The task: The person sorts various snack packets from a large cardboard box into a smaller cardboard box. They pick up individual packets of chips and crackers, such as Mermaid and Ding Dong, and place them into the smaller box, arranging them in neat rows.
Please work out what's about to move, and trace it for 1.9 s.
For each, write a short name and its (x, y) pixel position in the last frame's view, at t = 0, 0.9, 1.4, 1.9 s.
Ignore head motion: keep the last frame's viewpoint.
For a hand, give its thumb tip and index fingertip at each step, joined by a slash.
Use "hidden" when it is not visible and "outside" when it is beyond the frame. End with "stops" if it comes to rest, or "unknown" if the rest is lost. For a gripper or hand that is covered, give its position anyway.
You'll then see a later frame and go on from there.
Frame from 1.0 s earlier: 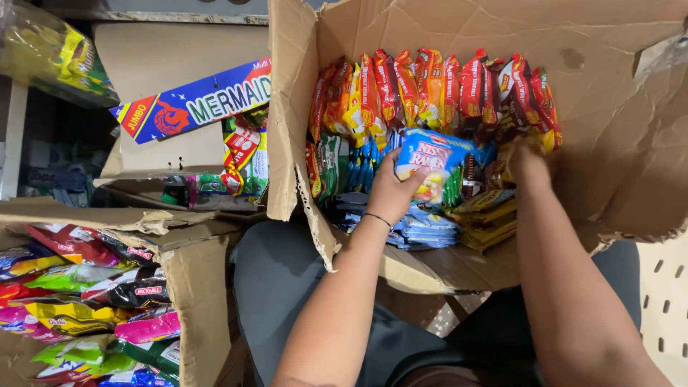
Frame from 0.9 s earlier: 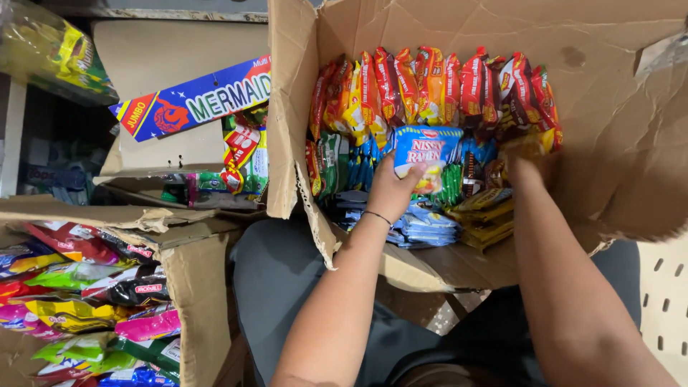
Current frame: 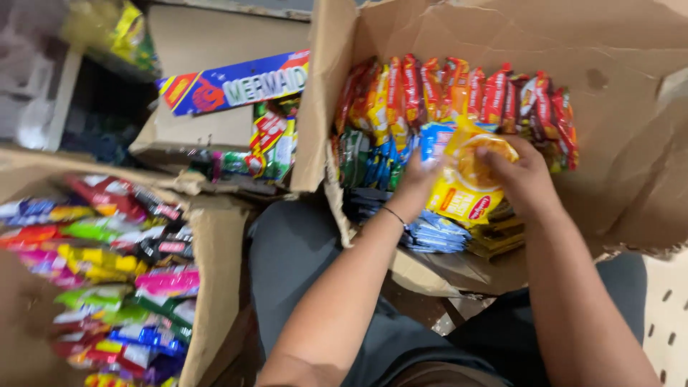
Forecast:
blue Nissin Ramen packet: (441, 145) (78, 363) hidden hidden
yellow noodle packet: (472, 173) outside (178, 376) outside
left hand: (450, 164)/(447, 145) outside/(97, 360) (207, 372)/(182, 330) (256, 355)/(244, 309)
right hand: (483, 157)/(485, 147) outside/(122, 355) (190, 336)/(194, 328) (274, 335)/(257, 327)

